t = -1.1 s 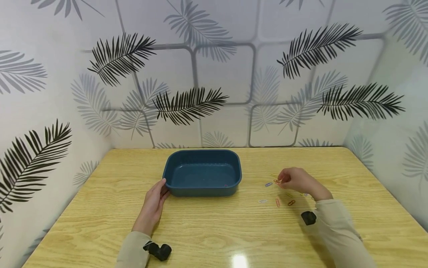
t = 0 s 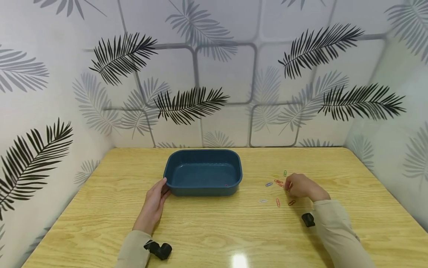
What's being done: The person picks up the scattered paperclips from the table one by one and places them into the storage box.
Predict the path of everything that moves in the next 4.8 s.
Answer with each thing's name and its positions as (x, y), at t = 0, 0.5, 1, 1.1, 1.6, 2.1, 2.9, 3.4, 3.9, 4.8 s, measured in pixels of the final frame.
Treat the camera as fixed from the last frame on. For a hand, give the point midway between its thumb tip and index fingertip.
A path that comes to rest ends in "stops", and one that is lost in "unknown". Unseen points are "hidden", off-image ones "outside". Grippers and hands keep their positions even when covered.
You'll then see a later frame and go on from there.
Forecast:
yellow paperclip: hidden (285, 189) (282, 183) (279, 180) (266, 170) (253, 166) (236, 163) (229, 166) (229, 167) (231, 181)
right hand: (284, 187) (284, 186) (280, 180) (277, 178) (264, 168) (251, 162) (236, 160) (229, 162) (229, 163) (229, 166)

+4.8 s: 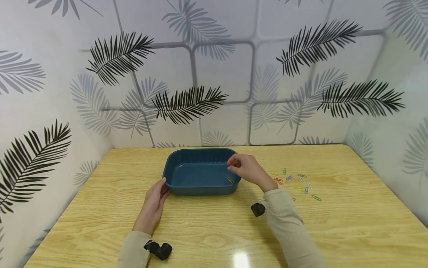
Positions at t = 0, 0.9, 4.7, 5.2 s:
green paperclip: (316, 197) (316, 197) hidden (301, 184)
right hand: (229, 165) (246, 172) unknown

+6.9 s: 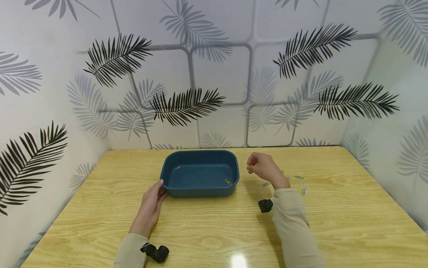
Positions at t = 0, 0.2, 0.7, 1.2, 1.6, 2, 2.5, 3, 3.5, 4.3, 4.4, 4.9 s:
green paperclip: (248, 170) (243, 168) (227, 171) (223, 174) (223, 175) hidden hidden hidden hidden hidden hidden hidden
right hand: (247, 164) (243, 163) (228, 165) (223, 168) (223, 168) (223, 169) (227, 169) (243, 172) (271, 173) (297, 181) (296, 182) (294, 186)

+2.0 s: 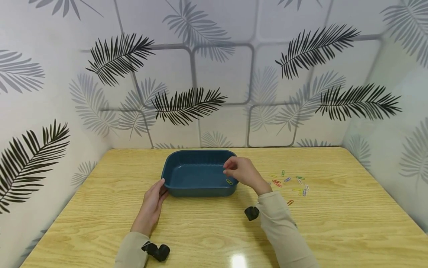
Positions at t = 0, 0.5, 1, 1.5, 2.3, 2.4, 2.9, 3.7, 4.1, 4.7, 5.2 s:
blue paperclip: (304, 192) (304, 192) (304, 192) hidden hidden hidden hidden hidden (299, 190) (297, 185) (285, 175)
right hand: (224, 168) (229, 169) (244, 172) (272, 173) (298, 182) (298, 183) (295, 186) (295, 188) (294, 187) (294, 181) (281, 172)

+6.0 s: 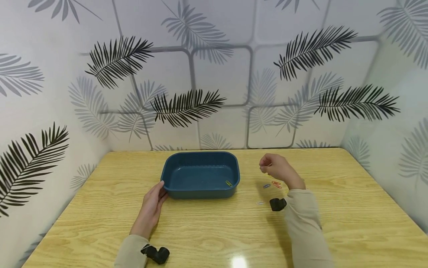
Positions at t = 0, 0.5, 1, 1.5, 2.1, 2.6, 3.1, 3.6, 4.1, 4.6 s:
blue paperclip: (261, 170) (249, 167) (233, 170) (228, 174) hidden hidden hidden hidden hidden hidden
right hand: (258, 165) (247, 162) (232, 165) (227, 168) (225, 168) (228, 170) (247, 173) (271, 175) (292, 173) (299, 181)

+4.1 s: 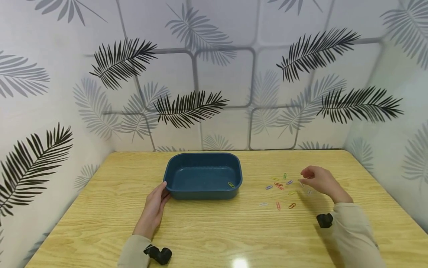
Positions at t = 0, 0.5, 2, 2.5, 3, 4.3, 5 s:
white paperclip: (310, 192) hidden (305, 192) (304, 193) (302, 193) (275, 176) (242, 170)
right hand: (295, 174) (301, 183) (300, 188) (298, 190) (297, 189) (271, 172) (242, 165)

